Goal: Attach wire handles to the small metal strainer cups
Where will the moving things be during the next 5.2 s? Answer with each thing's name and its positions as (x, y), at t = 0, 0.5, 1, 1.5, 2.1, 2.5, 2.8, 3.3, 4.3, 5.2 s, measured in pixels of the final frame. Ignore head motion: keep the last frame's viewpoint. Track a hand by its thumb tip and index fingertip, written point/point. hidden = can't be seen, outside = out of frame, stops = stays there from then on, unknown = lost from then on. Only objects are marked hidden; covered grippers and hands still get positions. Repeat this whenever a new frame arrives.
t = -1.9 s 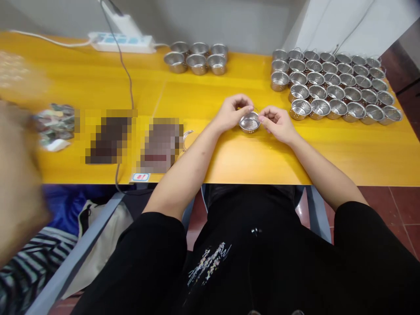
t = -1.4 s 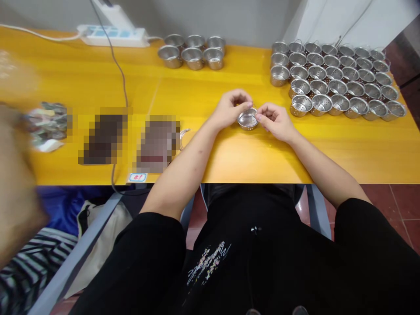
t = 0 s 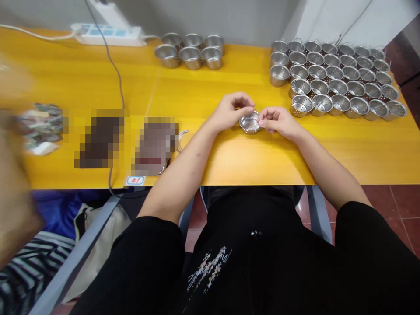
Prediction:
small perforated metal strainer cup: (250, 123) (250, 126) (250, 126) (251, 116) (251, 98) (266, 97) (264, 95) (267, 95) (258, 89) (255, 89)
left hand: (254, 113)/(249, 106) (256, 118)/(255, 112) (256, 116)/(258, 113) (259, 109)/(252, 88) (260, 109)/(258, 110) (263, 109)/(264, 106) (263, 108)/(263, 105) (261, 107)/(263, 104) (264, 109)/(265, 102) (264, 110)/(265, 101)
right hand: (254, 126)/(259, 122) (258, 128)/(261, 125) (254, 128)/(260, 126) (257, 121)/(261, 120) (253, 113)/(258, 115) (252, 114)/(255, 118) (252, 113)/(256, 117) (254, 111)/(256, 115) (257, 106)/(258, 116) (258, 105)/(260, 114)

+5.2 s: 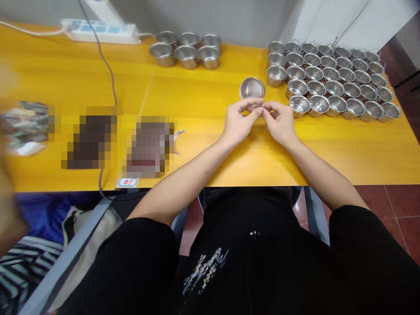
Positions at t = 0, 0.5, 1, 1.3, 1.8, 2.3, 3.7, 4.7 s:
small perforated metal strainer cup: (252, 89) (248, 91) (255, 91) (273, 93) stops
thin curved wire handle: (262, 92) (259, 92) (262, 93) (259, 92) (260, 93) (264, 104) (261, 108) (261, 106)
right hand: (255, 105)/(258, 115) (257, 102)/(259, 114) (255, 105)/(257, 116) (255, 108)/(257, 116) (255, 110)/(258, 118) (256, 113)/(259, 122) (248, 112)/(258, 124) (251, 111)/(258, 121)

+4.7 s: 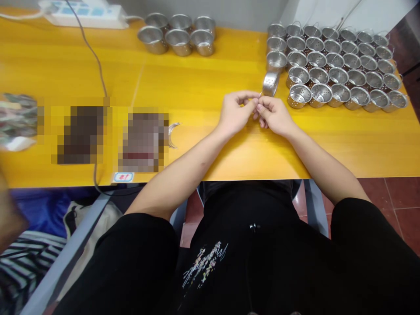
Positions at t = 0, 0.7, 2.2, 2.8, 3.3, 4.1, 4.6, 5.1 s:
left hand: (256, 100)/(260, 97) (258, 94)/(259, 101) (260, 101)/(258, 107) (258, 100)/(258, 106) (259, 102)/(259, 105) (256, 101)/(259, 103) stops

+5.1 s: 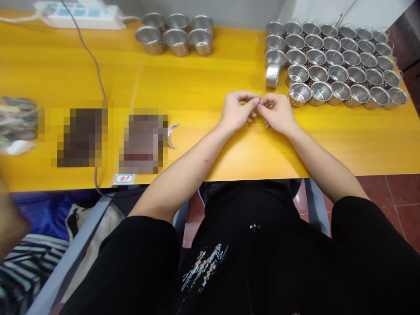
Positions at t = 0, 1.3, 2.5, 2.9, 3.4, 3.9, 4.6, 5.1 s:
thin curved wire handle: (260, 94) (263, 94) (262, 95) (262, 96) (263, 95) (267, 88) (259, 89) (287, 77)
left hand: (255, 101)/(261, 100) (258, 100)/(263, 99) (258, 101)/(261, 100) (258, 100)/(262, 101) (258, 99)/(263, 100) (258, 103)/(264, 95) (266, 97)/(263, 97) (257, 90)/(258, 94)
right hand: (250, 105)/(259, 111) (249, 101)/(260, 108) (249, 102)/(260, 108) (250, 103)/(261, 108) (253, 103)/(260, 108) (263, 102)/(265, 105) (256, 101)/(262, 106) (287, 76)/(290, 89)

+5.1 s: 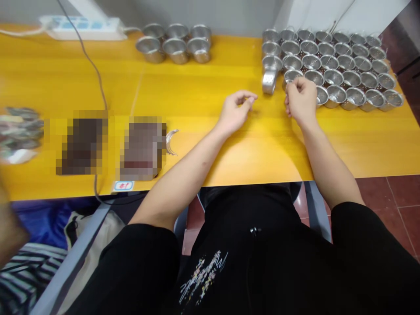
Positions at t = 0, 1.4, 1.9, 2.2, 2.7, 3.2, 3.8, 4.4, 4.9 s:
small perforated metal strainer cup: (269, 81) (250, 117) (259, 123) (263, 126) (241, 127) (251, 132) (252, 137) (248, 143) (257, 137)
thin curved wire handle: (284, 80) (257, 103) (266, 102) (262, 110) (257, 115) (259, 121) (252, 118) (256, 110) (258, 107)
left hand: (254, 93)/(256, 97) (214, 57)/(228, 77) unknown
right hand: (284, 79)/(287, 92) (259, 101)/(265, 111) (267, 92)/(282, 103) (262, 108)/(272, 110) (263, 112)/(272, 116) (262, 120)/(273, 120) (256, 118)/(262, 120) (258, 107)/(266, 113) (260, 107)/(265, 112)

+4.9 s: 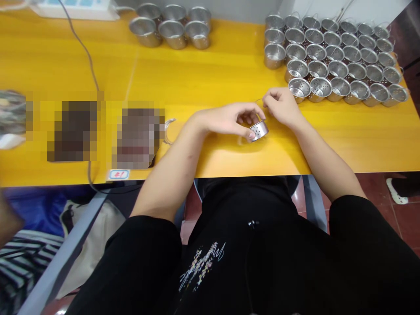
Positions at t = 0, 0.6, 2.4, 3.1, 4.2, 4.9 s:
small perforated metal strainer cup: (257, 130) (249, 107) stops
thin curved wire handle: (259, 100) (260, 86) (249, 77) (253, 87) (256, 84) (260, 94)
left hand: (259, 143)/(264, 123) (257, 125)/(256, 94) (246, 65)/(256, 94) (243, 66)/(255, 88) (243, 57)/(255, 83) (255, 73)/(252, 100)
right hand: (261, 100)/(265, 105) (256, 79)/(265, 95) (250, 94)/(258, 101) (252, 92)/(260, 102) (253, 87)/(263, 99) (254, 84)/(263, 98)

